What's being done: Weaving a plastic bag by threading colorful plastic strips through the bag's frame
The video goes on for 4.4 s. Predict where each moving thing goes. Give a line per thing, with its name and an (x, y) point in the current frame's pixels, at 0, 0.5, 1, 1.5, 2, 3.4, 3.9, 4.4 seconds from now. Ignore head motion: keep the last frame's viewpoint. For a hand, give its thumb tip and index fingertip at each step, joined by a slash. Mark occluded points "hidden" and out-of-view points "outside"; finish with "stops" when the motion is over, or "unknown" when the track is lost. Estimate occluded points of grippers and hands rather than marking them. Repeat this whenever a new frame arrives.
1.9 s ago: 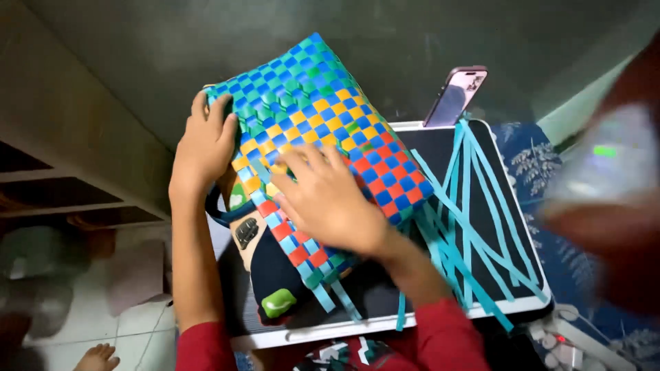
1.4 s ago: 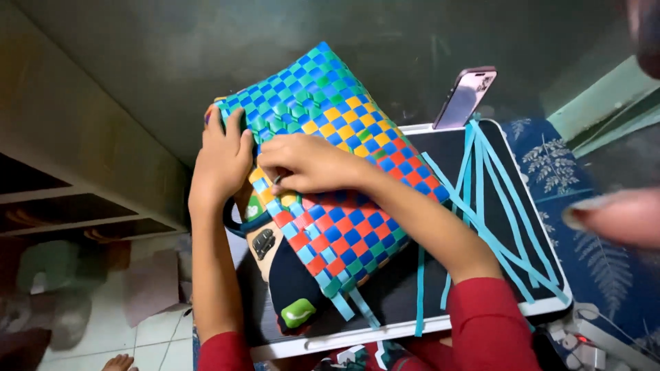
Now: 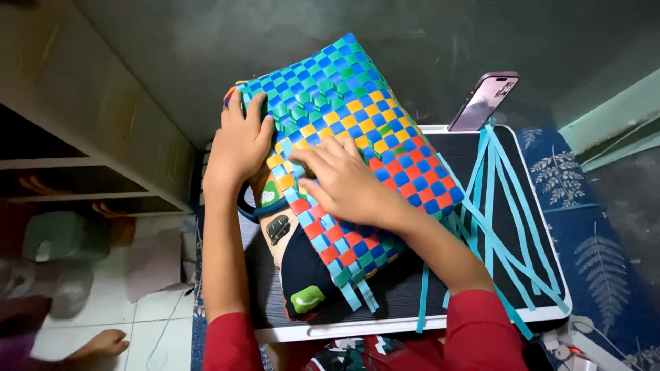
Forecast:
left hand: (269, 117)/(263, 95) (269, 118)/(263, 95) (269, 118)/(264, 96) (269, 118)/(263, 96) (268, 117)/(263, 97) (269, 116)/(264, 95) (268, 117)/(263, 96) (283, 115)/(267, 126)
right hand: (301, 178)/(289, 155) (303, 187)/(297, 174) (299, 185)/(292, 174) (295, 187)/(295, 176) (292, 178)/(292, 163) (317, 200)/(299, 177) (307, 193)/(291, 166) (306, 195)/(292, 166)

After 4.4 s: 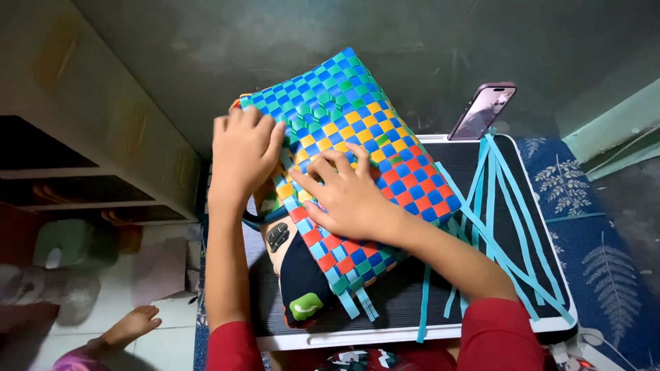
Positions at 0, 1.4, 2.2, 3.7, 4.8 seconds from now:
left hand: (284, 125)/(269, 136) (290, 160)/(282, 166) (291, 150)/(286, 158) (283, 155)/(276, 132) (277, 162)/(281, 151)
right hand: (306, 203)/(292, 174) (307, 210)/(300, 188) stops

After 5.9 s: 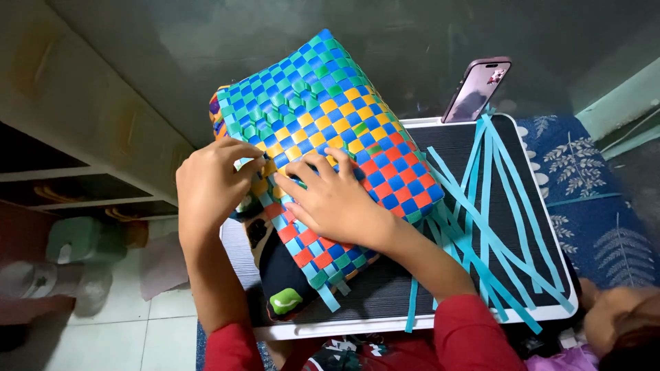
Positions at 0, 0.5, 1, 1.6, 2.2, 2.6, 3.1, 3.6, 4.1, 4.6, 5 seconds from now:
left hand: (259, 164)/(259, 158) (256, 162)/(259, 162) (251, 157)/(257, 166) (257, 155)/(254, 158) (255, 154)/(256, 159) (257, 150)/(253, 156) (258, 145)/(252, 148) (247, 137)/(245, 134) (249, 132)/(242, 138) (258, 141)/(243, 138) (256, 132)/(245, 127)

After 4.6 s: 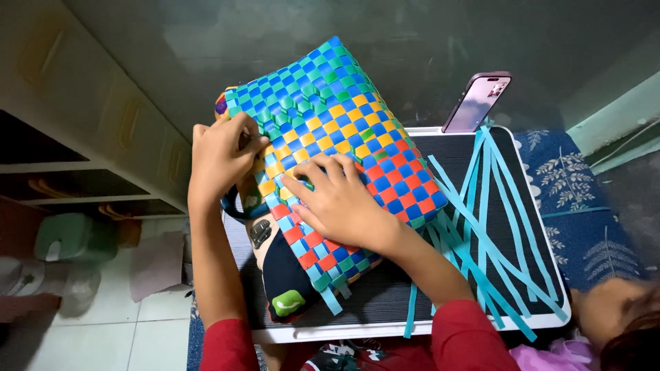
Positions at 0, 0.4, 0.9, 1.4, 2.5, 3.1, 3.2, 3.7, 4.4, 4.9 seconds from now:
light blue plastic weaving strip: (285, 191) (284, 189) (285, 188) (286, 187) (286, 185) (284, 183) (285, 184) (285, 181) stops
left hand: (267, 141)/(253, 138) (266, 133)/(255, 128) (257, 126)/(251, 127) (251, 110)/(242, 111) (256, 119)/(244, 113) (255, 112)/(248, 107) (254, 115)/(250, 109) (249, 120)/(249, 116) (257, 115)/(255, 88) (253, 114)/(251, 106)
right hand: (291, 205)/(284, 180) (292, 205)/(283, 175) (293, 205)/(281, 173) (294, 205)/(281, 172) (315, 231)/(321, 231) (334, 291)/(352, 302) (336, 294)/(344, 299) (341, 274)/(338, 295) (342, 280)/(343, 303) (346, 286)/(349, 310)

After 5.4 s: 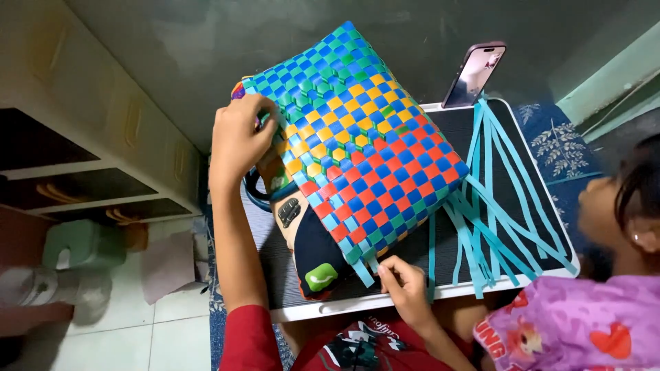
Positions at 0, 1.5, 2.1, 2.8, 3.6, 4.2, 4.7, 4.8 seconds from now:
left hand: (269, 119)/(273, 113) (277, 125)/(282, 117) (276, 130)/(280, 126) (297, 142)/(296, 143) (285, 129)/(283, 123) (284, 130)/(283, 130) (284, 134)/(285, 134) (285, 135)/(286, 138)
right hand: (380, 268)/(380, 282) (298, 88)/(300, 63) (299, 91)/(302, 68) (301, 94)/(303, 70) stops

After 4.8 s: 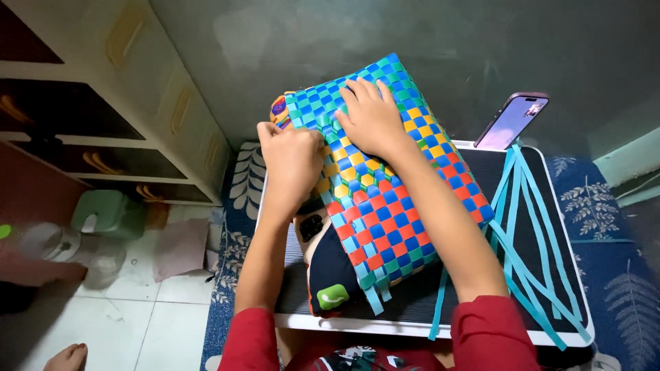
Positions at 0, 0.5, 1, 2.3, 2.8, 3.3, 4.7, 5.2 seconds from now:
turquoise plastic strip: (553, 229) (553, 229) (553, 229) (553, 229) (553, 229) (543, 212) (550, 227) (545, 243)
left hand: (317, 147)/(317, 150) (316, 152)/(317, 153) (320, 141)/(292, 101) (326, 144)/(308, 112) (337, 166)/(330, 139) (339, 164)/(329, 137) stops
right hand: (337, 112)/(343, 92) (338, 113)/(343, 92) (336, 112)/(341, 92) (336, 118)/(337, 99) (440, 221)/(434, 187) (497, 222)/(516, 210) (523, 232)/(530, 242) (543, 229)/(539, 226)

